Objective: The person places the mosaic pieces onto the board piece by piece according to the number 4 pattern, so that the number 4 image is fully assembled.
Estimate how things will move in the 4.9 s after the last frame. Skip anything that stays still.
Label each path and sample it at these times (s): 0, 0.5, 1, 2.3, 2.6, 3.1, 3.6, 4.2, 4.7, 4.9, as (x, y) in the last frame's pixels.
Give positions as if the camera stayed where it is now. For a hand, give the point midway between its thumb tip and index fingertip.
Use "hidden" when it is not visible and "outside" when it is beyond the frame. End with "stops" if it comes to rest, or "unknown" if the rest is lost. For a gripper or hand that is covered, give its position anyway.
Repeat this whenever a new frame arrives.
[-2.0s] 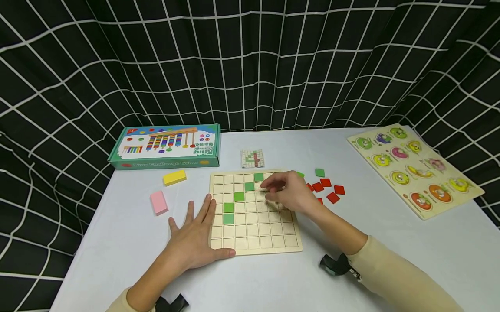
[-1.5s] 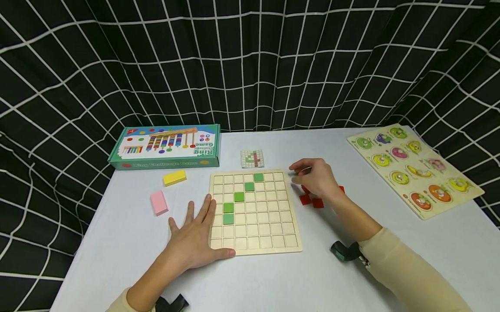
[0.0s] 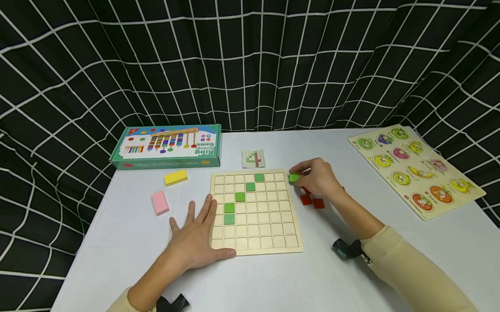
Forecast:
bright green square tile: (294, 178) (286, 182) (273, 193) (243, 214) (242, 216) stops
right hand: (299, 178) (291, 183) (278, 193) (249, 219) (248, 220) (247, 221) (247, 221) (263, 201) (289, 183) (299, 177)

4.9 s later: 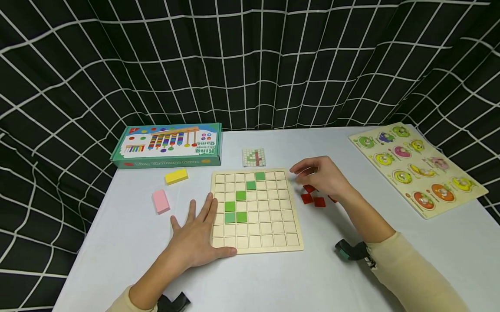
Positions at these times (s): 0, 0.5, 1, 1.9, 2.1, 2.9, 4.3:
pale green square tile: (321, 171) (321, 171) (321, 171) (319, 169) (317, 168) (303, 175) (266, 203)
right hand: (300, 176) (321, 167) (327, 169) (323, 169) (322, 169) (309, 176) (271, 204)

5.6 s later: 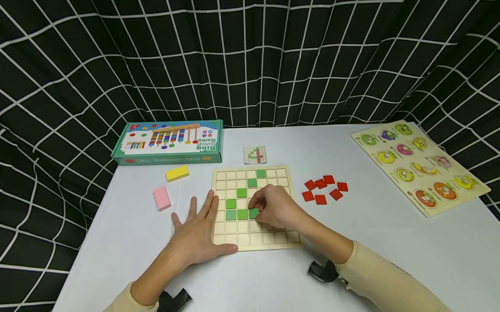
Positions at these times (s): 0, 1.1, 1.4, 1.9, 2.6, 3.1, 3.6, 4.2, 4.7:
red square tile: (310, 185) (310, 185) (310, 185) (310, 185) (310, 185) (310, 185) (309, 183) (305, 180) (294, 180)
right hand: (260, 216) (259, 216) (262, 214) (283, 196) (313, 186) (317, 187) (315, 185) (310, 183) (298, 181)

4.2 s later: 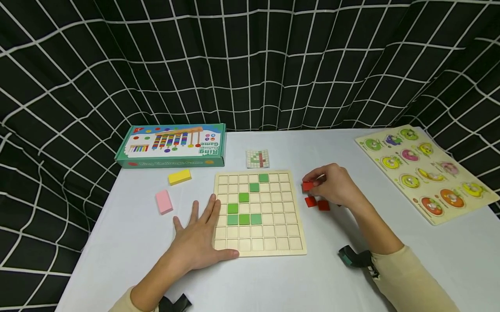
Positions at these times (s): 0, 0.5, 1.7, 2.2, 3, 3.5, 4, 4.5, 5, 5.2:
red square tile: (308, 185) (296, 185) (266, 186) stops
right hand: (313, 188) (300, 186) (274, 187) (271, 188) (272, 187) (282, 185) (306, 194) (316, 201) stops

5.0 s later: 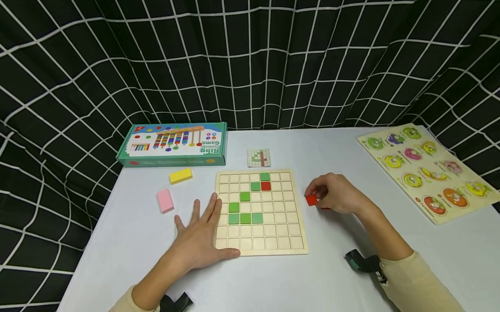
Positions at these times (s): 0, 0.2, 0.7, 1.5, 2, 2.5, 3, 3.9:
red square tile: (312, 199) (311, 199) (309, 196) (296, 189) (284, 189) (271, 192) (267, 195) (267, 196)
right hand: (318, 201) (317, 200) (315, 196) (300, 192) (289, 191) (276, 194) stops

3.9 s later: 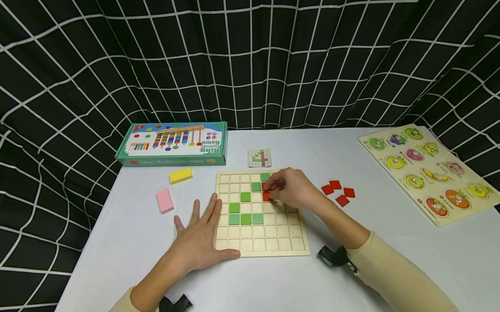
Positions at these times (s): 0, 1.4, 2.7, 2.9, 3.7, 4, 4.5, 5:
red square tile: (327, 189) hidden (327, 189) (325, 188) (320, 186) (317, 187) (309, 190) (290, 198)
right hand: (273, 193) (321, 187) (331, 190) (330, 189) (326, 187) (323, 189) (314, 192) (295, 199)

